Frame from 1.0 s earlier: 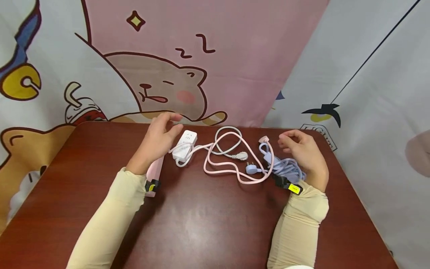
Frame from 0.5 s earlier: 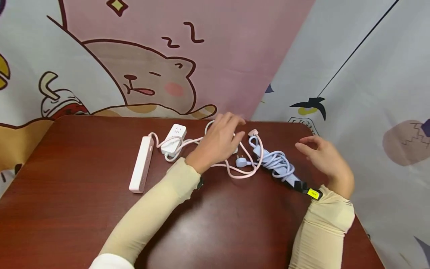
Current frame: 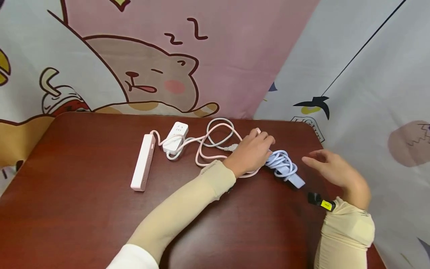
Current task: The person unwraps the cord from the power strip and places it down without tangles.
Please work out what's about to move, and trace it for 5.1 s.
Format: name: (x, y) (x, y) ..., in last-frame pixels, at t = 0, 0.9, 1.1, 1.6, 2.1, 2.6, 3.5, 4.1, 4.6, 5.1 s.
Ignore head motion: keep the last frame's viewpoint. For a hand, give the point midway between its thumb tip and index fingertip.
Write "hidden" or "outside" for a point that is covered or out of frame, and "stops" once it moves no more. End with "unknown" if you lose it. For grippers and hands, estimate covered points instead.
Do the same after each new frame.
light blue power strip with cord: (283, 167) (276, 165) (275, 164) (276, 162) (283, 166) (287, 163) (239, 138) (202, 120) (190, 109) (182, 106)
left hand: (277, 148) (270, 149) (267, 148) (260, 145) (259, 148) (271, 158) (222, 137) (187, 121) (177, 114) (167, 111)
right hand: (312, 156) (300, 178) (299, 178) (300, 176) (308, 178) (315, 170) (279, 140) (245, 122) (242, 129) (237, 132)

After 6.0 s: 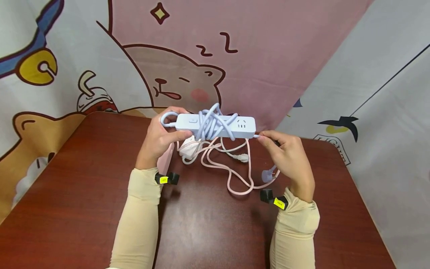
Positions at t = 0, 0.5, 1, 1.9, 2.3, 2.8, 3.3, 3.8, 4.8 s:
light blue power strip with cord: (216, 126) (221, 135) (223, 141) (218, 133) (218, 132) (216, 127) (212, 120) stops
left hand: (194, 124) (199, 131) (203, 133) (198, 129) (198, 128) (196, 125) (192, 121) stops
right hand: (264, 138) (268, 135) (271, 134) (277, 132) (275, 133) (269, 138) (271, 142) stops

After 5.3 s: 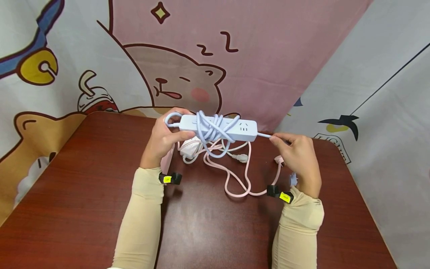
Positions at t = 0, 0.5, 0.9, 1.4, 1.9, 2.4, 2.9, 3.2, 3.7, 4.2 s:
light blue power strip with cord: (218, 128) (220, 131) (222, 136) (221, 139) (220, 139) (217, 135) (214, 129) (207, 120) (202, 117) (201, 115)
left hand: (197, 124) (199, 127) (201, 131) (202, 132) (201, 132) (200, 130) (197, 126) (189, 120) (183, 118) (181, 117)
right hand: (276, 136) (284, 131) (293, 127) (308, 120) (318, 117) (323, 117) (334, 119) (336, 120) (328, 123) (309, 133)

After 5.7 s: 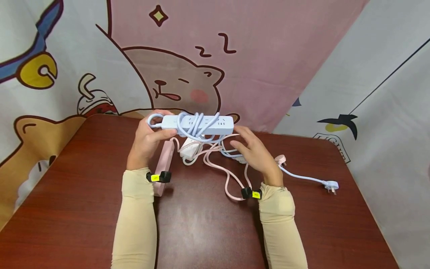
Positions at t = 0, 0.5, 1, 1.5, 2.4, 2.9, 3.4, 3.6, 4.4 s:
light blue power strip with cord: (198, 125) (196, 135) (198, 139) (200, 141) (198, 131) (187, 112) (179, 106) (178, 105) (185, 110)
left hand: (178, 124) (176, 131) (179, 133) (180, 134) (180, 127) (168, 115) (160, 113) (158, 111) (163, 113)
right hand: (236, 135) (233, 134) (237, 131) (244, 128) (256, 124) (252, 128) (267, 128) (266, 131) (248, 142)

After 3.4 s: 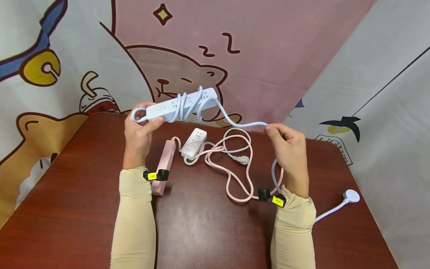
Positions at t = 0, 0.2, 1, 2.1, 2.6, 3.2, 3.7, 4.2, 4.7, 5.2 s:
light blue power strip with cord: (182, 105) (181, 104) (188, 109) (192, 115) (192, 118) (199, 127) (203, 133) (205, 135) (204, 129) (197, 119)
left hand: (163, 112) (161, 111) (165, 113) (170, 117) (168, 119) (178, 124) (181, 128) (186, 129) (185, 125) (179, 119)
right hand: (270, 129) (269, 132) (251, 142) (228, 149) (233, 143) (247, 136) (255, 132) (258, 130) (259, 132) (259, 136)

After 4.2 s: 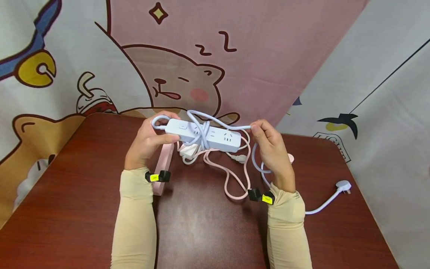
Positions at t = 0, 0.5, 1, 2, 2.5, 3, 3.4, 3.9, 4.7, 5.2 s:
light blue power strip with cord: (203, 134) (201, 129) (194, 119) (182, 105) (182, 105) (193, 120) (200, 132) (199, 137) (193, 123) (192, 120)
left hand: (183, 129) (183, 125) (177, 119) (163, 110) (161, 111) (172, 120) (181, 128) (181, 131) (175, 122) (173, 120)
right hand: (256, 128) (257, 130) (256, 135) (275, 135) (273, 135) (281, 132) (285, 130) (297, 124) (296, 133) (277, 133)

